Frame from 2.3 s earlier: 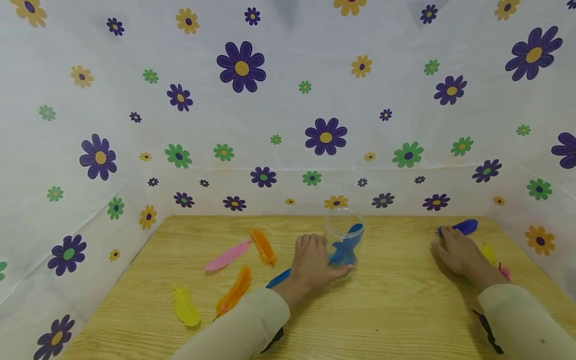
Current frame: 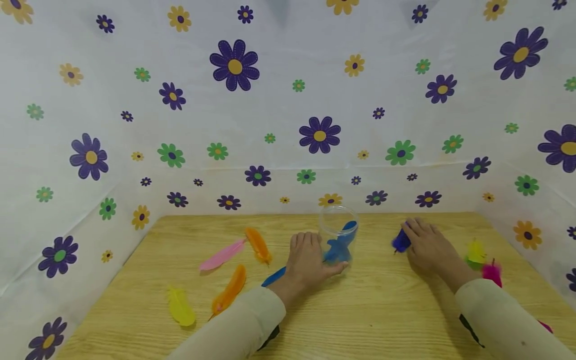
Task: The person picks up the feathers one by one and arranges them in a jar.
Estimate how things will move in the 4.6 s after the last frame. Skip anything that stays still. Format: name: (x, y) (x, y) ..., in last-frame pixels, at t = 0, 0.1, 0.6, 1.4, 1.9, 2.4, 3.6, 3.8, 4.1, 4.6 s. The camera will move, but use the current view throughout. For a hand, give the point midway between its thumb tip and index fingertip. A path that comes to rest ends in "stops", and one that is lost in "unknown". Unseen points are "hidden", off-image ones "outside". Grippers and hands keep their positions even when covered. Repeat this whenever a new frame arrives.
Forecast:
dark blue feather: (403, 239) (404, 238) (405, 236) (395, 242) (392, 246) (395, 239) (395, 231) (394, 230) (392, 227) (391, 213)
right hand: (390, 231) (390, 229) (389, 227) (377, 234) (378, 242) (371, 234) (373, 218) (372, 217) (370, 214) (368, 204)

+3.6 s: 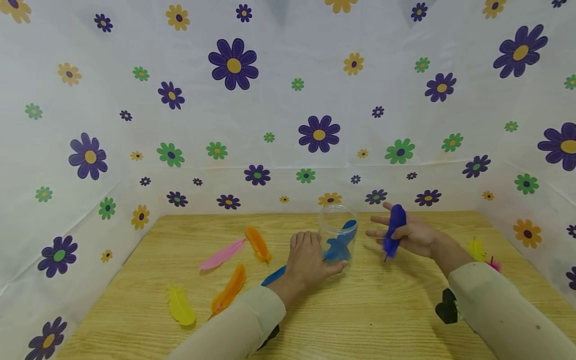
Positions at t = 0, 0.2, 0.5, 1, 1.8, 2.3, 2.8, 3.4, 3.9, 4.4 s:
dark blue feather: (394, 230) (394, 229) (391, 226) (391, 212) (390, 188) (371, 191) (339, 232) stops
right hand: (372, 217) (372, 216) (370, 213) (368, 203) (369, 178) (352, 181) (343, 182) (352, 182) (378, 179) (408, 188)

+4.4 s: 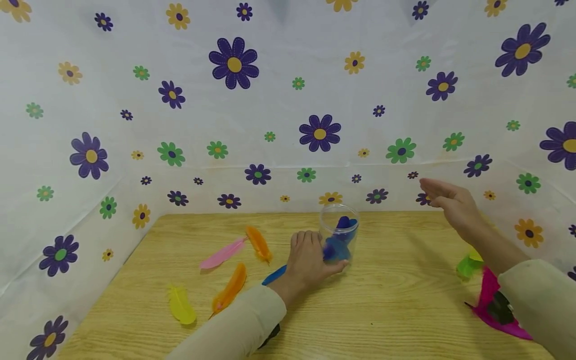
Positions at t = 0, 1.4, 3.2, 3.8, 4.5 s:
yellow feather: (476, 254) (475, 252) (443, 234) (426, 228) (413, 221)
right hand: (409, 187) (444, 243) (427, 223) (411, 214) (400, 206)

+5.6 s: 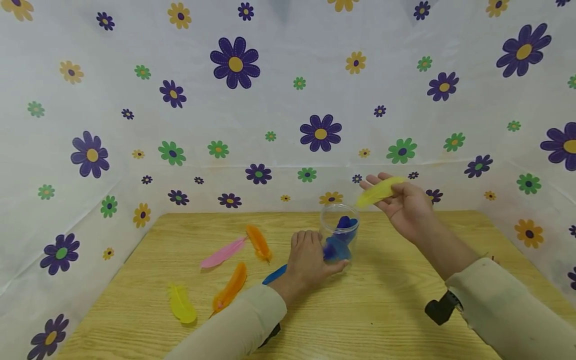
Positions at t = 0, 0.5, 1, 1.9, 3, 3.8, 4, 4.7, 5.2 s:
yellow feather: (379, 192) (357, 202) (335, 224) stops
green feather: (467, 265) (467, 265) (467, 265) (467, 265) (467, 265) (467, 265) (467, 265) (464, 266) (461, 253)
right hand: (370, 179) (350, 187) (354, 183) (377, 180) (388, 208) (419, 235) (425, 241) (436, 257) (442, 244)

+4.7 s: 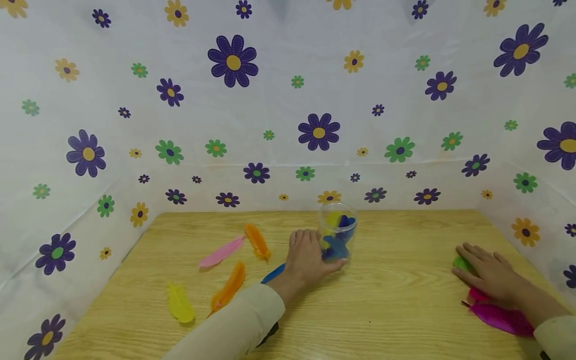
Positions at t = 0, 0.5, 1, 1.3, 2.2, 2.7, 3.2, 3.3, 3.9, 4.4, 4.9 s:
green feather: (463, 264) (461, 251) (464, 245) (462, 239) (401, 244) (397, 243) (396, 243) (397, 244) (386, 235) stops
right hand: (433, 256) (439, 243) (441, 238) (438, 233) (381, 237) (376, 237) (377, 236) (377, 236) (369, 232) (367, 224) (369, 219)

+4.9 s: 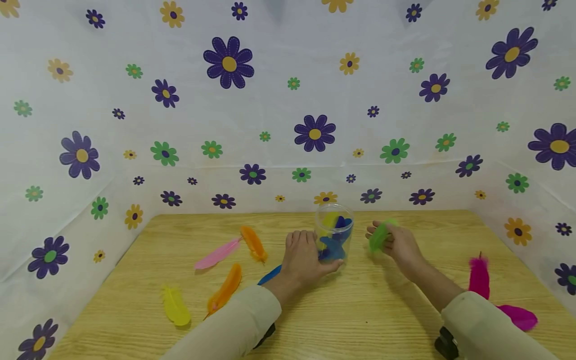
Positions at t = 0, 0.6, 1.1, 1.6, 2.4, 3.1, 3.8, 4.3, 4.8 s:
green feather: (380, 236) (388, 234) (387, 238) (382, 233) (363, 192) (348, 204) (323, 218) stops
right hand: (365, 220) (377, 216) (372, 214) (359, 214) (346, 170) (340, 171) (357, 170) (374, 170) (389, 171)

